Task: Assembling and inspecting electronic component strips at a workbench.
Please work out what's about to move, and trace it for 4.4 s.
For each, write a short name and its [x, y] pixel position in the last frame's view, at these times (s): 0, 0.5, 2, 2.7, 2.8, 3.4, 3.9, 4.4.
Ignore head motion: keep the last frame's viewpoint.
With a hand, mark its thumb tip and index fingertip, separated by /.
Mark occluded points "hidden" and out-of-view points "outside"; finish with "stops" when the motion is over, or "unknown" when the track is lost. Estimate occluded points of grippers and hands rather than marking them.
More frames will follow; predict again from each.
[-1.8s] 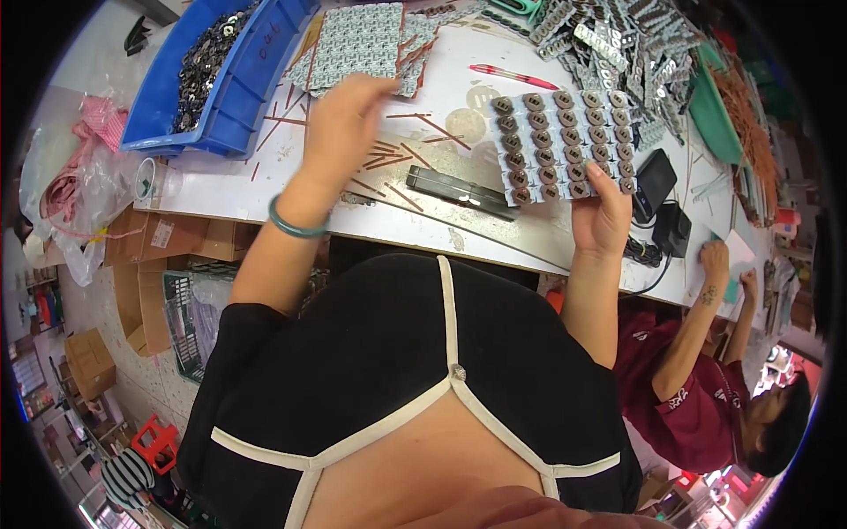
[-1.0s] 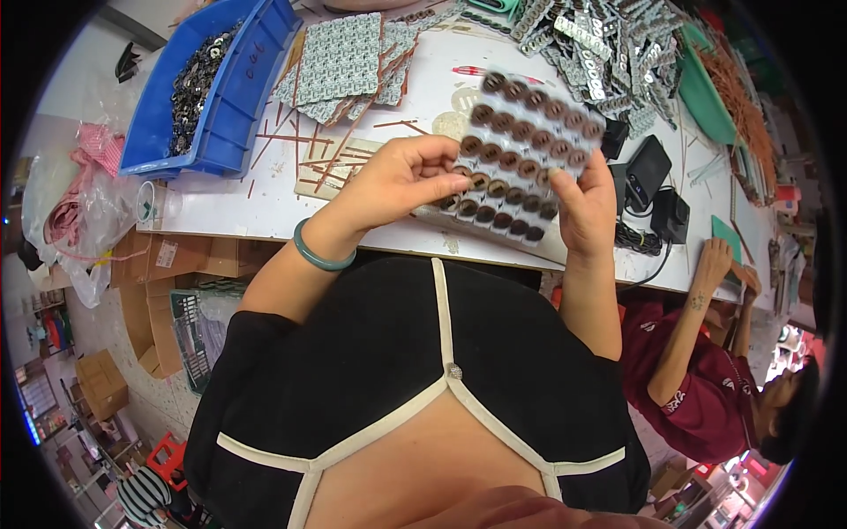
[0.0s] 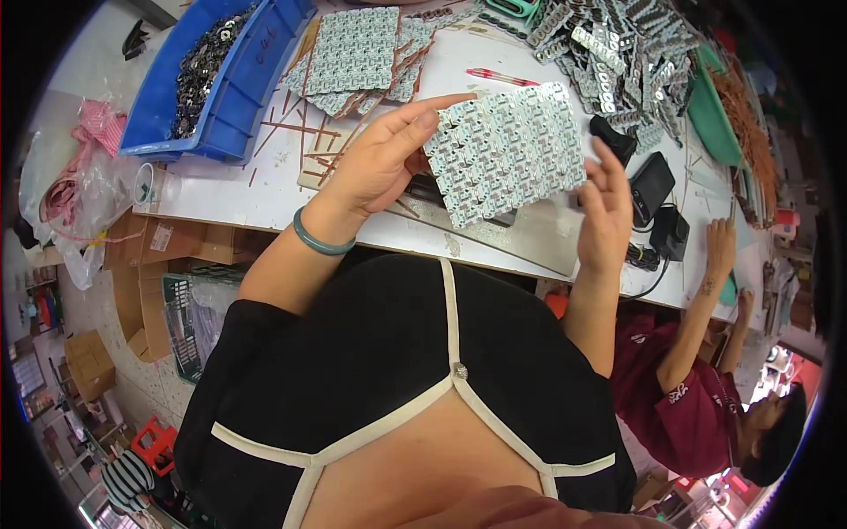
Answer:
circuit board panel with round metal contacts: [507, 152] [505, 155] [536, 143] [518, 153] [529, 131] [516, 189] [516, 181] [502, 183]
left hand: [434, 111]/[468, 103] [421, 100]/[457, 108] [427, 73]/[447, 71] [465, 113]/[483, 106] [475, 137]/[486, 119] [489, 143]/[482, 157] [432, 113]/[477, 122] [453, 142]/[493, 145]
right hand: [582, 184]/[594, 145] [556, 193]/[564, 158] [572, 187]/[583, 151] [593, 182]/[569, 146] [593, 190]/[568, 146] [573, 211]/[562, 156] [541, 184]/[552, 147] [527, 177]/[533, 141]

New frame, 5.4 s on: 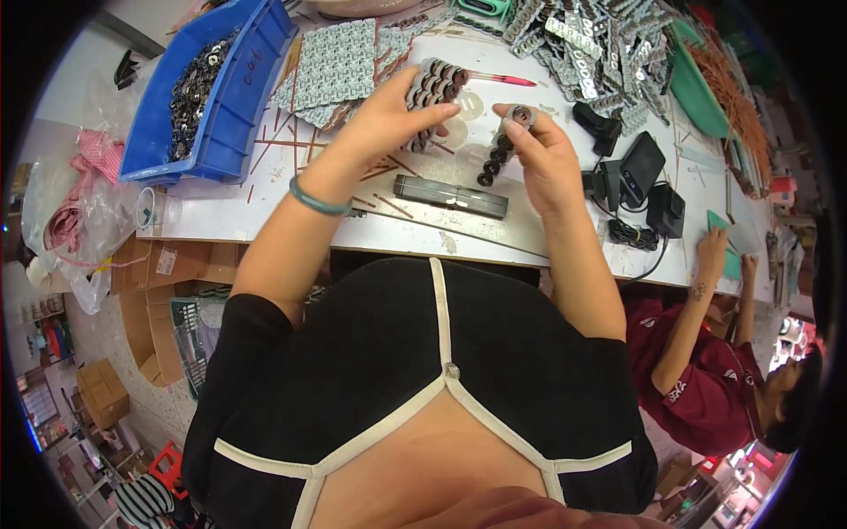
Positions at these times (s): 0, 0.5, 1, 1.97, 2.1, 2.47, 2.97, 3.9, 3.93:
circuit board panel with round metal contacts: [437, 95] [493, 133] [493, 136] [485, 152] [484, 158] [498, 165] [487, 178] [606, 3] outside
left hand: [461, 112]/[453, 93] [476, 157]/[494, 130] [467, 149]/[487, 121] [452, 164]/[462, 128] [450, 168]/[471, 129] [487, 187]/[500, 150] [475, 152]/[489, 182] [380, 183]/[388, 165] [379, 182]/[388, 164]
right hand: [510, 119]/[505, 120] [494, 145]/[516, 128] [494, 156]/[505, 121] [502, 177]/[512, 138] [505, 182]/[514, 143] [512, 182]/[516, 137] [549, 119]/[493, 146] [624, 2]/[625, 5] outside

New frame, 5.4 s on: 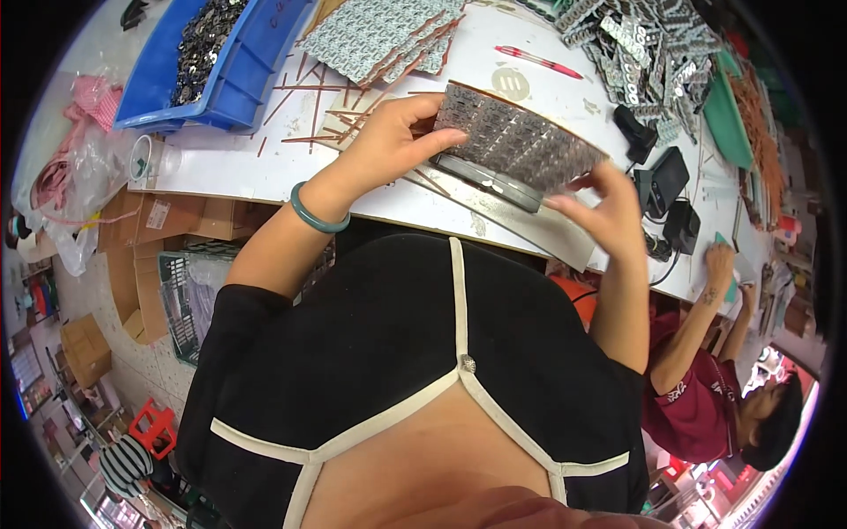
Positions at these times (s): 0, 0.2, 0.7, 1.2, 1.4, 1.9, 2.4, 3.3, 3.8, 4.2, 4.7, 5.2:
circuit board panel with round metal contacts: [516, 139] [516, 147] [514, 139] [509, 125] [483, 72] [363, 34] [529, 71] [513, 161] [509, 124] [519, 76] [493, 71] [475, 52]
left hand: [461, 141]/[463, 125] [461, 148]/[467, 131] [465, 144]/[464, 136] [470, 124]/[457, 130] [434, 87]/[442, 78] [295, 64]/[308, 42] [501, 135]/[502, 95] [465, 161]/[467, 152] [462, 124]/[438, 134] [471, 89]/[481, 102] [445, 88]/[468, 90] [425, 77]/[440, 73]
right hand: [555, 197]/[567, 157] [542, 195]/[549, 184] [538, 188]/[548, 181] [553, 174]/[550, 161] [544, 193]/[548, 182] [554, 193]/[555, 185] [531, 121]/[534, 91] [544, 197]/[550, 188] [556, 172]/[554, 162] [507, 128]/[503, 130] [495, 115]/[488, 118] [521, 87]/[506, 98]

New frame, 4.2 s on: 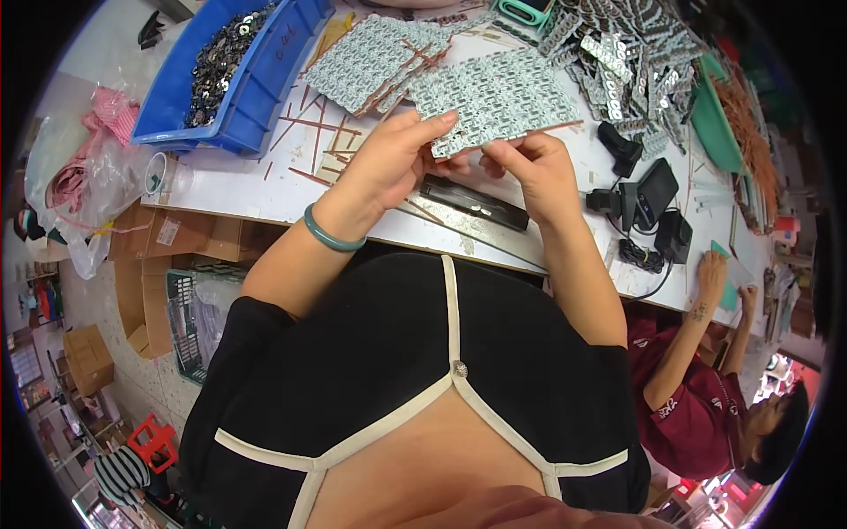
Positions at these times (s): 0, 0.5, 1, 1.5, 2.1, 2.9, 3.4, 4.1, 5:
circuit board panel with round metal contacts: [496, 99] [471, 96] [455, 80] [457, 85] [400, 62] [516, 152] [507, 164] [494, 160] [510, 110]
left hand: [450, 114]/[462, 126] [428, 115]/[449, 116] [409, 106]/[424, 101] [415, 115]/[432, 104] [385, 90]/[394, 86] [451, 90]/[485, 96] [441, 104]/[491, 133] [486, 130]/[491, 121] [503, 97]/[499, 76]
right hand: [486, 149]/[484, 151] [475, 138]/[469, 140] [498, 110]/[486, 121] [523, 105]/[505, 115] [495, 128]/[519, 92] [565, 165]/[553, 145] [533, 172]/[522, 145] [500, 159]/[501, 144] [502, 149]/[512, 114]

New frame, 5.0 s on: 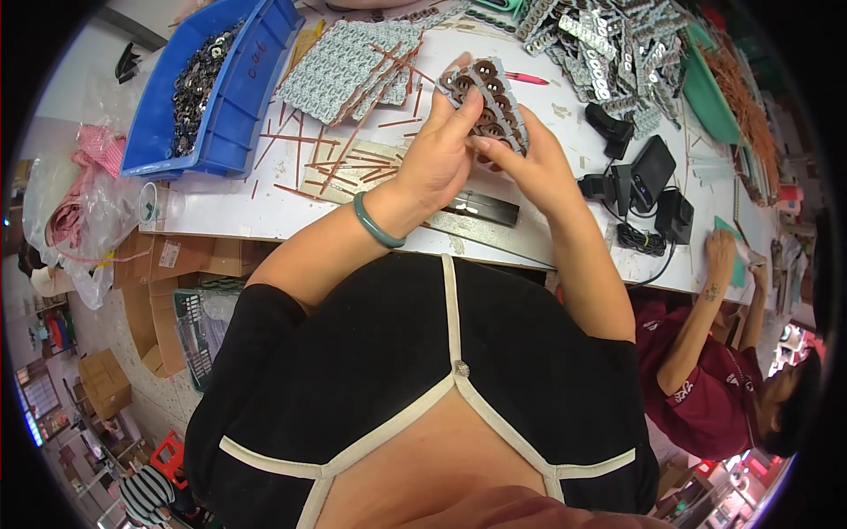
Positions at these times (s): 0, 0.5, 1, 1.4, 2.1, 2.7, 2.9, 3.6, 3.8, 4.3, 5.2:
circuit board panel with round metal contacts: [487, 103] [489, 132] [487, 146] [487, 142] [491, 152] [496, 143] [576, 69] outside hidden hidden hidden
left hand: [476, 92]/[473, 69] [473, 148]/[491, 109] [465, 161]/[476, 127] [467, 157]/[475, 127] [485, 123]/[497, 140] [460, 90]/[481, 115] [467, 115]/[471, 119] [466, 141]/[470, 130] [466, 138]/[470, 131] [448, 129]/[448, 111] [302, 74]/[270, 43]
right hand: [482, 145]/[490, 107] [499, 156]/[506, 122] [504, 170]/[505, 134] [509, 162]/[508, 133] [534, 113]/[501, 124] [534, 121]/[514, 120] [608, 74]/[595, 63] outside [584, 63]/[587, 37] [560, 170]/[559, 144] [462, 104]/[466, 78]

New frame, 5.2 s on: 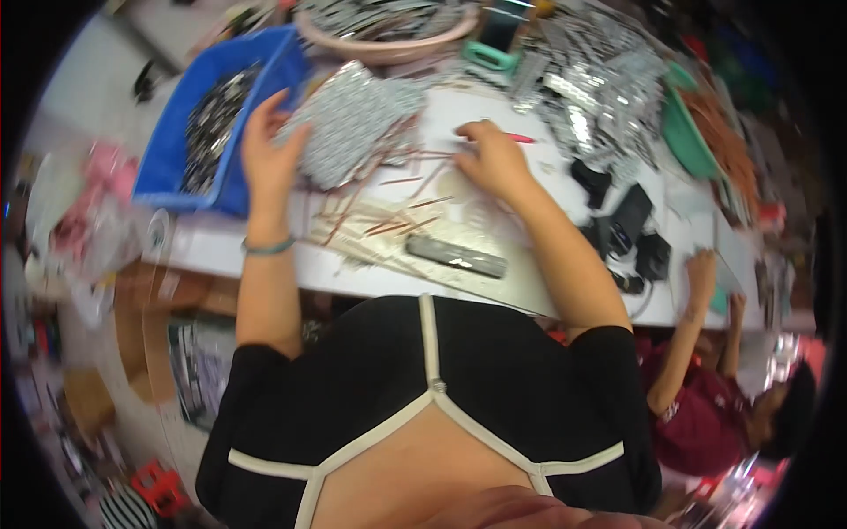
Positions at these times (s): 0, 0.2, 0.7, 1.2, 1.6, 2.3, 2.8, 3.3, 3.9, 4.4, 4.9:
circuit board panel with round metal contacts: [337, 123] [366, 148] [443, 204] [429, 206] [420, 200] [409, 191] [409, 192] [440, 192] [470, 219] [480, 226] [452, 174]
left hand: [313, 130]/[284, 97] [321, 144]/[298, 103] [425, 220]/[427, 188] [412, 220]/[420, 193] [412, 211]/[419, 191] [404, 201]/[407, 176] [405, 202]/[408, 178] [416, 202]/[420, 186] [425, 230]/[419, 227] [429, 236]/[424, 225] [419, 180]/[425, 180]
right hand: [454, 163]/[458, 137] [465, 184]/[487, 118] [510, 230]/[513, 221] [501, 239]/[504, 217] [641, 246]/[653, 224] [698, 288]/[691, 272] [690, 271]/[687, 262] [710, 258]/[710, 235] [522, 239]/[526, 226] [505, 260]/[516, 247] [523, 232]/[520, 222]

